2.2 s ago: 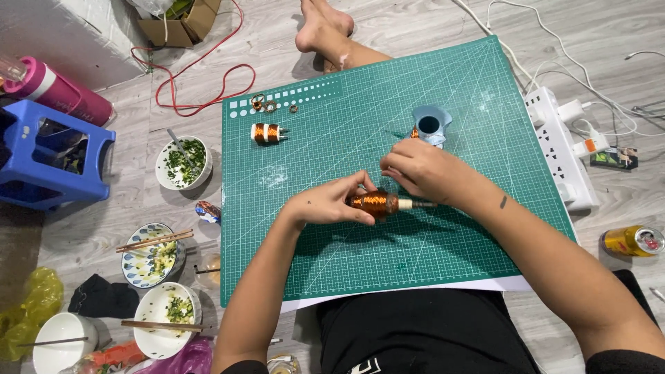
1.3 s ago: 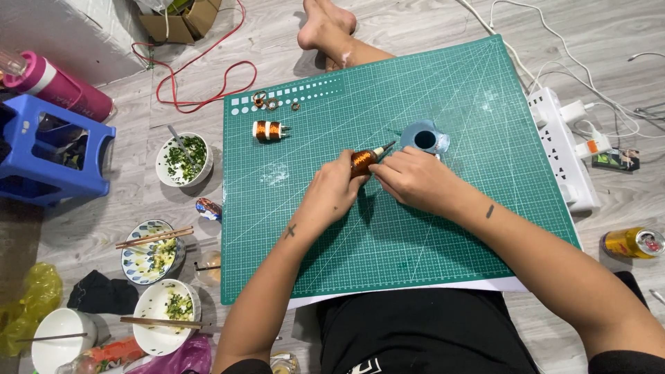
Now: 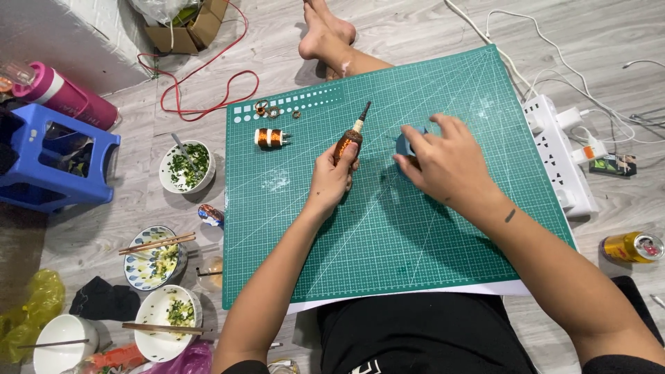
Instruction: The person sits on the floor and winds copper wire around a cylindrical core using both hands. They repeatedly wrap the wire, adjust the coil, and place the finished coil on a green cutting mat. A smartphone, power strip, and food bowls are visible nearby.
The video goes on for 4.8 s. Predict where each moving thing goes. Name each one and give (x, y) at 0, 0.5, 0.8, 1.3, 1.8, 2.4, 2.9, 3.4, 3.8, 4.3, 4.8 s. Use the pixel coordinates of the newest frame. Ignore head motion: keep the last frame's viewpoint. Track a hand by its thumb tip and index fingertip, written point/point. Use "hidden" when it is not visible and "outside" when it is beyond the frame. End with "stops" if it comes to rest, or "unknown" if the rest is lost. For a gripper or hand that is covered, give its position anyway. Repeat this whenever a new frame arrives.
copper-wound core with metal shaft: (346, 148) (278, 129) (199, 134) (201, 128) (360, 156) (372, 166) (386, 202) (378, 178) (368, 158) (371, 160) (383, 198)
blue spool of copper wire: (412, 153) (411, 174) (451, 145) (463, 122) (478, 120) stops
left hand: (353, 143)/(357, 157) (277, 121)/(289, 132) (186, 123)/(206, 135) (190, 119)/(214, 125) (372, 159)/(371, 151) (380, 174)/(370, 158) (390, 211)/(384, 191) (394, 190)/(383, 188) (380, 161)/(380, 165) (375, 164)/(374, 164) (388, 206)/(385, 199)
right hand: (399, 152)/(403, 126) (378, 190)/(390, 128) (408, 143)/(433, 99) (437, 120)/(460, 75) (376, 181)/(375, 167) (390, 168)/(394, 172) (391, 163)/(391, 162) (391, 176)/(389, 172) (387, 171)/(387, 170) (386, 171)/(395, 178) (390, 170)/(385, 171)

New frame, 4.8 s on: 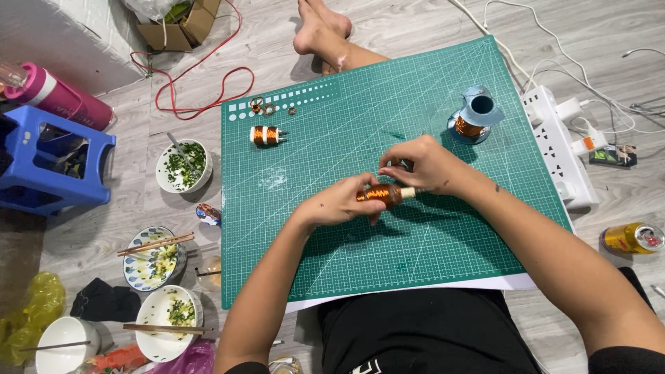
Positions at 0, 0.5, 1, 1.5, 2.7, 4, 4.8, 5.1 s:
copper-wound core with metal shaft: (379, 195) (375, 182) (370, 173) (370, 171) stops
left hand: (385, 203)/(381, 196) (389, 193)/(382, 192) (379, 188)/(378, 182) (383, 184)/(374, 161) (377, 185)/(371, 157) stops
right hand: (386, 167)/(381, 168) (384, 178)/(383, 174) (384, 173)/(383, 169) (386, 172)/(387, 167) (384, 181)/(382, 182) (385, 176)/(381, 164) (392, 178)/(380, 170) (391, 177)/(385, 166)

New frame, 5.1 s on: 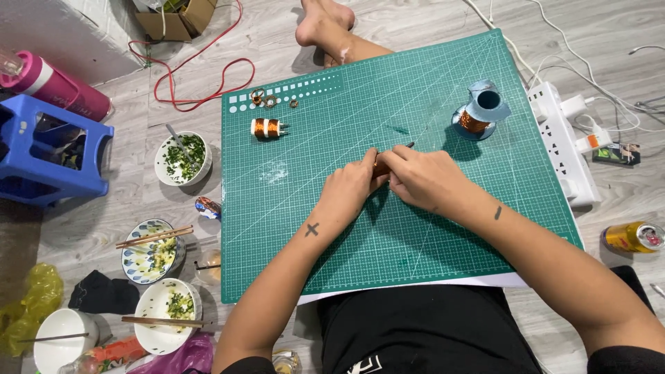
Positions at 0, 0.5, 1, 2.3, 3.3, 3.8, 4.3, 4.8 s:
copper-wound core with metal shaft: (379, 165) (380, 162) (366, 156) (363, 144) (368, 152) (376, 152) (377, 143) (393, 194)
left hand: (382, 180)/(373, 153) (381, 178)/(370, 153) (378, 166)/(368, 152) (359, 137)/(370, 147) (365, 153)/(374, 146) (368, 147)/(373, 158) (374, 163)/(381, 143) (383, 202)/(383, 205)
right hand: (395, 172)/(389, 161) (392, 171)/(396, 168) (392, 159)/(382, 155) (384, 156)/(376, 155) (380, 160)/(388, 141) (379, 165)/(379, 154) (386, 154)/(380, 137) (404, 147)/(405, 143)

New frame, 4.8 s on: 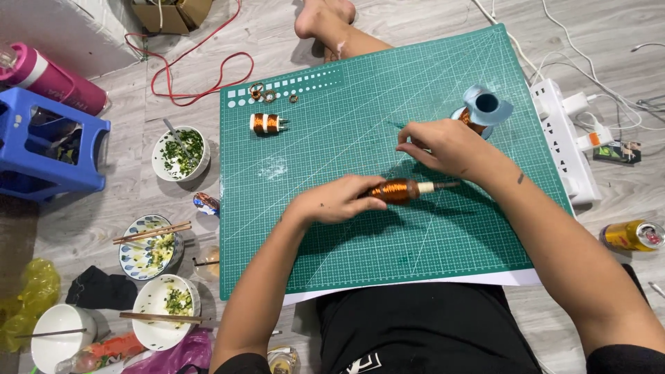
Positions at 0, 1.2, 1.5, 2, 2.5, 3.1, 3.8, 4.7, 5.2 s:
copper-wound core with metal shaft: (394, 191) (389, 204) (383, 187) (368, 148) (367, 134) (362, 135) (358, 132) (254, 104) (185, 108)
blue spool of copper wire: (480, 112) (480, 112) (480, 112) (480, 112) (480, 112) (480, 112) (418, 150) (445, 144) (486, 109)
left hand: (384, 200)/(384, 203) (377, 208)/(382, 209) (373, 193)/(370, 196) (363, 160)/(358, 156) (359, 145)/(370, 149) (368, 135)/(360, 159) (367, 134)/(364, 155) (251, 104)/(271, 117) (186, 115)/(209, 112)
right hand: (405, 144)/(407, 139) (401, 159)/(398, 154) (396, 165)/(400, 160) (381, 170)/(372, 143) (378, 173)/(372, 140) (373, 178)/(369, 148) (396, 151)/(399, 124) (403, 147)/(426, 94) (439, 106)/(472, 62)

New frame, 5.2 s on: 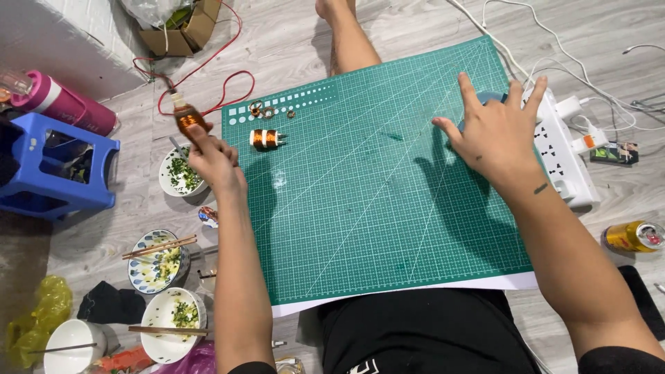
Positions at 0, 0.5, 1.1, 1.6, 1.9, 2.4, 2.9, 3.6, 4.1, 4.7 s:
copper-wound core with metal shaft: (191, 123) (343, 140) (372, 178) (376, 171) (355, 142) (374, 184) (374, 168) (370, 158) (382, 188) (371, 157)
left hand: (191, 129)/(213, 126) (356, 142)/(351, 159) (383, 189)/(370, 192) (380, 182)/(370, 184) (361, 150)/(357, 154) (378, 192)/(374, 195) (379, 174)/(369, 187) (368, 160)/(362, 181) (384, 196)/(371, 201) (370, 156)/(360, 185)
right hand: (434, 115)/(466, 73) (375, 169)/(383, 150) (390, 158)/(391, 155) (389, 167)/(389, 167) (382, 170)/(385, 170) (395, 159)/(397, 158) (391, 176)/(392, 173) (390, 161)/(392, 162) (391, 173)/(393, 170) (375, 174)/(372, 150)

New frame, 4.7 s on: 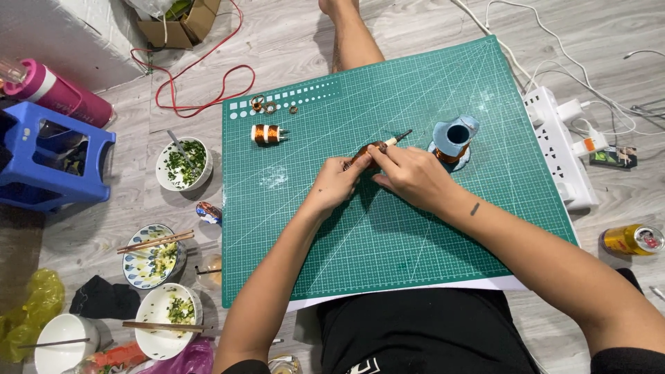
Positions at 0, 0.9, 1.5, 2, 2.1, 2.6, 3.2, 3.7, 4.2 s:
copper-wound core with metal shaft: (370, 155) (369, 155) (373, 146) (362, 144) (362, 145) (362, 153) (346, 139) (305, 126) (228, 114)
blue spool of copper wire: (453, 142) (453, 142) (453, 142) (453, 142) (453, 142) (453, 142) (453, 142) (425, 145) (466, 127)
left hand: (369, 154)/(359, 182) (357, 170)/(368, 130) (380, 159)/(379, 136) (373, 149)/(374, 142) (373, 149)/(374, 147) (375, 162)/(359, 158) (363, 146)/(344, 139) (320, 126)/(310, 125) (240, 108)/(242, 117)
right hand: (374, 172)/(371, 148) (375, 165)/(371, 139) (380, 160)/(378, 135) (384, 160)/(383, 150) (385, 157)/(386, 154) (388, 163)/(396, 163) (387, 167)/(398, 165) (406, 150)/(406, 120) (424, 131)/(445, 88)

